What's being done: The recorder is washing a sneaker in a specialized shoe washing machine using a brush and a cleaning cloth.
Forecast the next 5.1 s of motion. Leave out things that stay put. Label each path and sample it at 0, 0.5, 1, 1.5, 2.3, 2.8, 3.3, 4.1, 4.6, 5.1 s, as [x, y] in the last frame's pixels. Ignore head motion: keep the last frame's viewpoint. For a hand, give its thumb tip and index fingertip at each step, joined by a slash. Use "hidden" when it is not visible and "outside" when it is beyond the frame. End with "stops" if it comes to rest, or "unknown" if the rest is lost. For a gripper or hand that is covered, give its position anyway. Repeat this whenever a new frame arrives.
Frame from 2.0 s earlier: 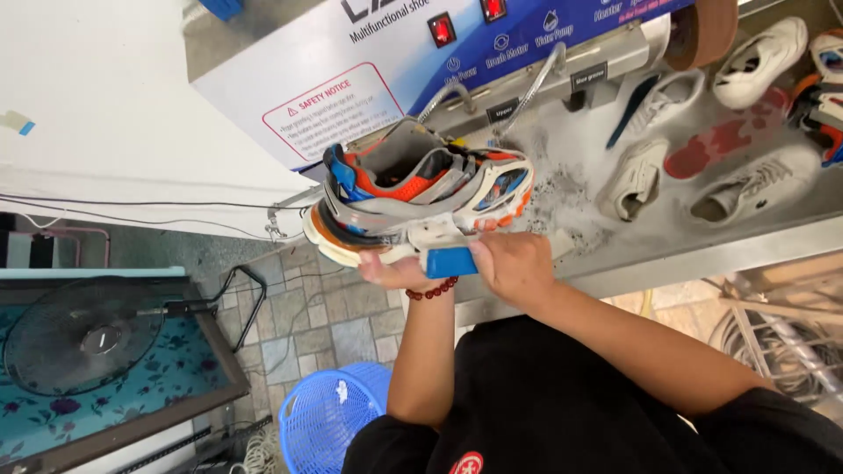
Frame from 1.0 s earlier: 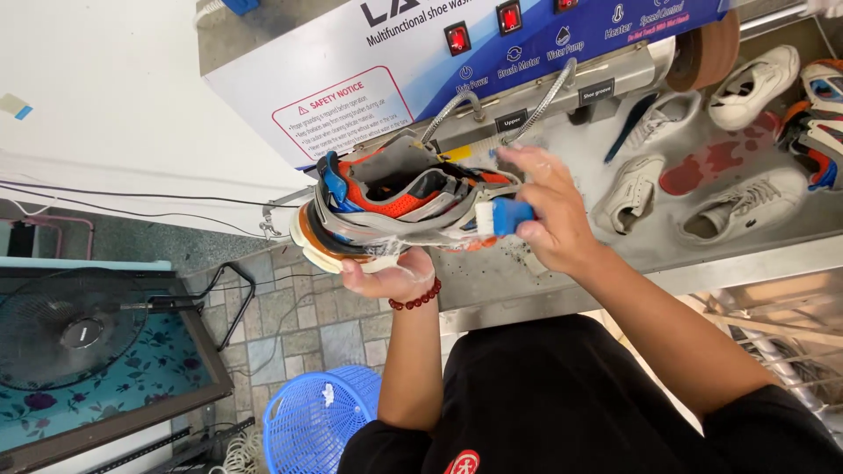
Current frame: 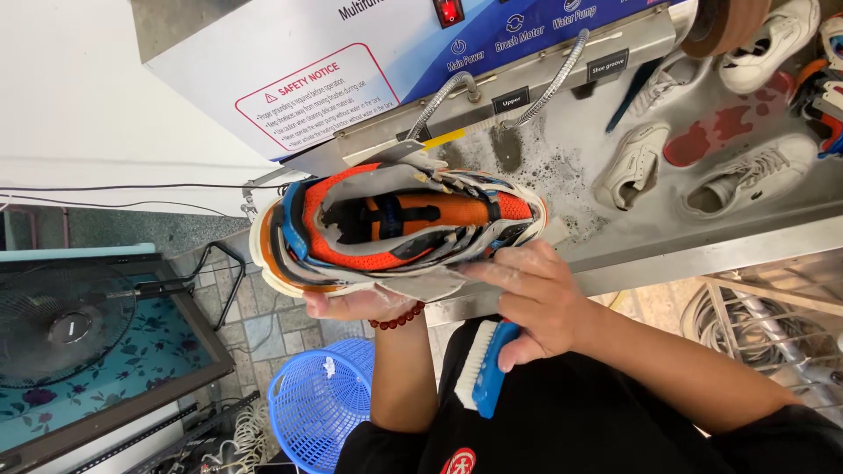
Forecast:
orange, blue and grey sneaker: [400, 228] [402, 241] [377, 261] [379, 270] [382, 244] [392, 238] [385, 246] [361, 266] [341, 280] [347, 274]
blue scrub brush with white bristles: [486, 367] [497, 390] [501, 391] [514, 380] [559, 206] [561, 200] hidden hidden hidden hidden
left hand: [302, 302]/[322, 197] [307, 317]/[324, 211] [306, 338]/[306, 227] [314, 367]/[302, 239] [295, 312]/[293, 235] [336, 289]/[325, 238] [333, 275]/[330, 239] [312, 319]/[316, 263] [288, 342]/[288, 276] [303, 335]/[294, 272]
right hand: [503, 371]/[524, 310] [515, 415]/[532, 332] [526, 407]/[538, 331] [531, 353]/[541, 319] [558, 221]/[573, 213] [464, 273]/[457, 252] [439, 263]/[455, 243] [411, 300]/[411, 309] [403, 309]/[409, 332] [525, 222]/[532, 217]

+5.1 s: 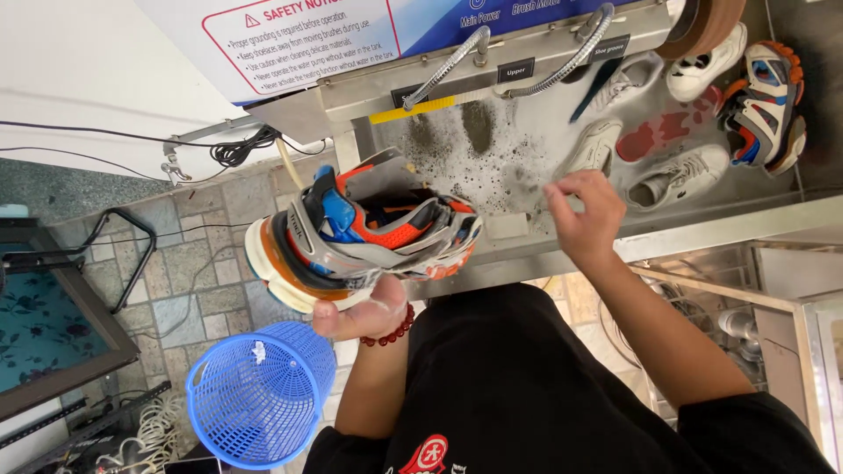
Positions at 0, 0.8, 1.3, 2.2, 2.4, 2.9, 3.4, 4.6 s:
orange, blue and grey sneaker: [369, 234] [365, 197] [392, 186] [389, 188] [392, 197] [404, 240] [436, 221] [458, 222]
white cleaning sponge cloth: [506, 226] [517, 187] [529, 165] [519, 201] [462, 221] [445, 228] [468, 250] [531, 174]
left hand: [321, 299]/[303, 230] [338, 259]/[302, 212] [365, 255]/[331, 195] [350, 227]/[333, 194] [366, 228]/[322, 199] [335, 251]/[374, 224] [387, 234]/[406, 215] [439, 232]/[458, 213]
right hand: [538, 196]/[547, 191] [520, 184]/[498, 178] [533, 167]/[519, 149] [521, 213]/[511, 183] [468, 222]/[454, 166] [439, 238]/[423, 197] [466, 270]/[452, 222] [525, 177]/[533, 162]

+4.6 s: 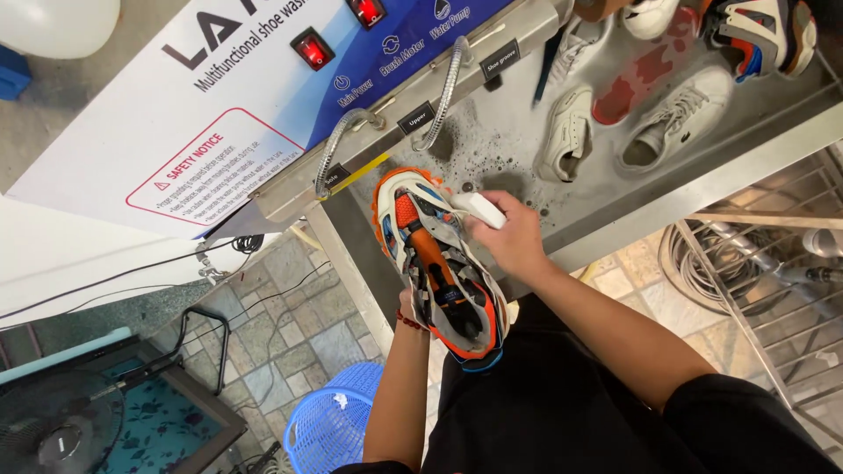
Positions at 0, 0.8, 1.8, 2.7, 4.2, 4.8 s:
orange, blue and grey sneaker: [439, 263] [431, 277] [401, 303] [386, 305] [382, 292] [400, 296]
white cleaning sponge cloth: [479, 208] [478, 261] [454, 252] [448, 250] [467, 251] [454, 240]
left hand: [420, 281]/[438, 252] [409, 301]/[423, 263] [403, 326]/[414, 287] [375, 345]/[388, 307] [382, 325]/[397, 292] [388, 324]/[396, 290]
right hand: [468, 219]/[476, 197] [469, 267]/[472, 254] [455, 259]/[456, 246] [447, 257]/[460, 257] [457, 261]/[458, 246] [444, 250]/[456, 240]

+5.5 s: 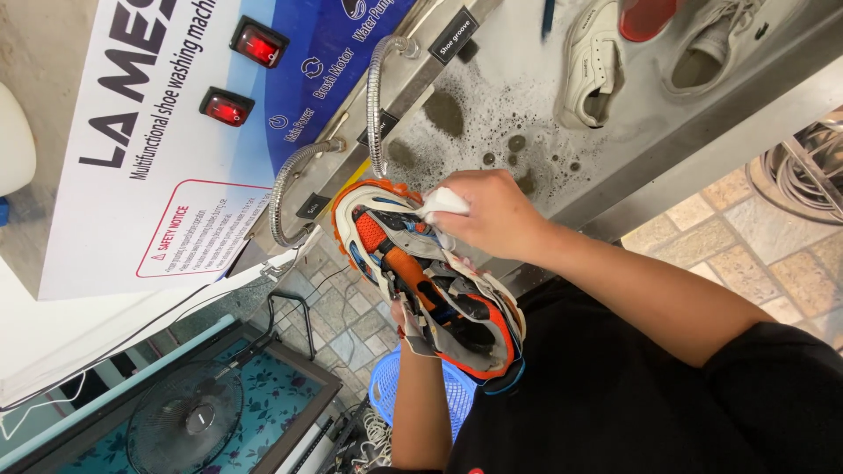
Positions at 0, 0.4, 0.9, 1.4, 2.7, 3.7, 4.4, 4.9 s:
orange, blue and grey sneaker: [428, 280] [430, 271] [424, 280] [409, 289] [422, 255] [425, 251] [440, 236] [438, 244]
white cleaning sponge cloth: [444, 203] [445, 210] [452, 231] [445, 228] [479, 225] [459, 273] [458, 248] [427, 245]
left hand: [401, 287]/[412, 277] [406, 294]/[419, 261] [402, 302]/[414, 266] [396, 281]/[408, 272] [395, 277]/[403, 241] [396, 254]/[416, 231] [420, 257]/[427, 232] [414, 269]/[422, 243]
right hand: [433, 220]/[433, 205] [438, 218]/[444, 201] [447, 238]/[454, 228] [442, 240]/[456, 230] [461, 244]/[455, 195] [471, 298]/[453, 266] [461, 258]/[447, 236] [442, 264]/[426, 241]

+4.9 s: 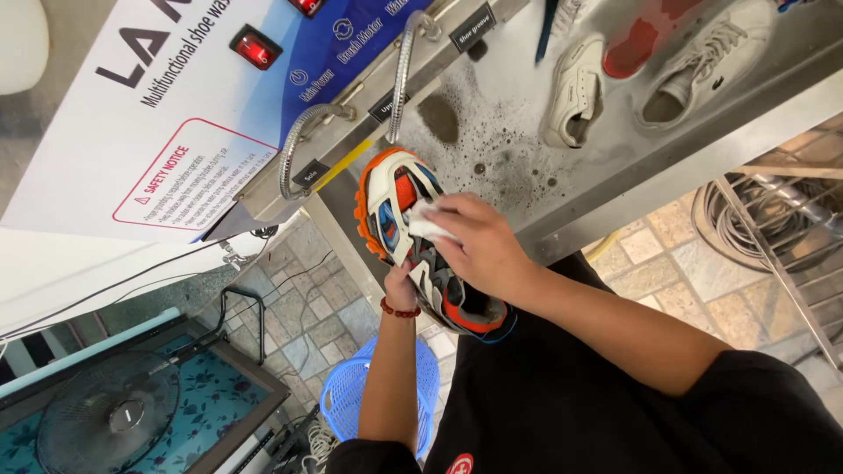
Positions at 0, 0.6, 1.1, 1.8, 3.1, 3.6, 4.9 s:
orange, blue and grey sneaker: [428, 242] [420, 265] [423, 253] [427, 239] [384, 258] [360, 263] [400, 264]
white cleaning sponge cloth: [431, 222] [475, 266] [439, 226] [440, 228] [453, 256] [456, 251] [442, 305]
left hand: [403, 262]/[412, 241] [390, 260]/[400, 257] [398, 265]/[407, 239] [404, 262]/[413, 245] [359, 274]/[363, 238] [343, 287]/[352, 242] [389, 262]/[387, 232]
right hand: [442, 242]/[431, 218] [478, 274]/[465, 254] [446, 242]/[436, 218] [447, 250]/[438, 229] [458, 271]/[440, 253] [455, 276]/[443, 251] [455, 318]/[427, 300]

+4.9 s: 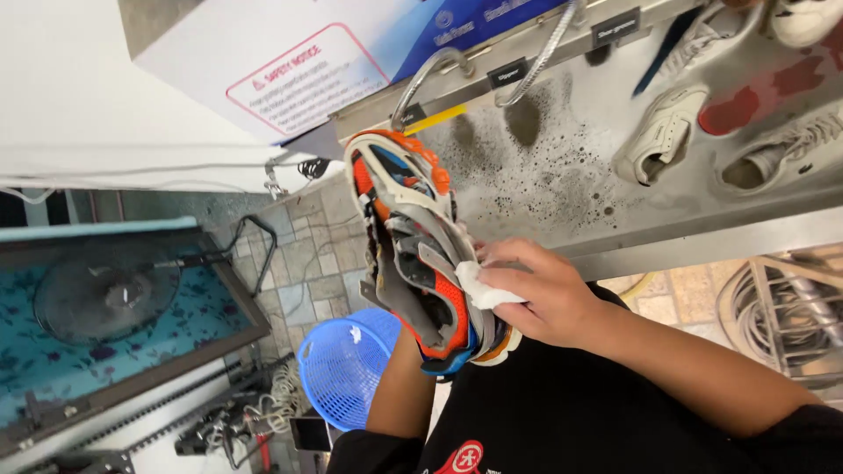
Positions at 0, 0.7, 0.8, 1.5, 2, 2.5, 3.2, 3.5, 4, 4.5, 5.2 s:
orange, blue and grey sneaker: [424, 250] [471, 229] [477, 231] [489, 240] [481, 242] [476, 235] [460, 228] [444, 221] [438, 219] [419, 217] [406, 214]
white cleaning sponge cloth: [486, 286] [486, 233] [494, 211] [498, 231] [506, 236] [496, 234] [468, 257] [476, 269] [465, 248] [451, 252] [443, 240]
left hand: [416, 244]/[421, 217] [468, 231]/[469, 207] [470, 229]/[472, 206] [458, 230]/[486, 218] [446, 235]/[470, 224] [448, 237]/[468, 226] [460, 245]/[469, 229] [454, 251]/[447, 224] [447, 249]/[437, 223] [435, 253]/[431, 238] [428, 251]/[426, 248]
right hand: [492, 303]/[477, 275] [500, 244]/[491, 221] [506, 232]/[496, 209] [512, 254]/[490, 238] [515, 255]/[495, 241] [514, 258]/[489, 238] [482, 277]/[465, 257] [487, 288]/[474, 261] [480, 267]/[455, 256] [471, 278]/[442, 263] [453, 256]/[439, 248]

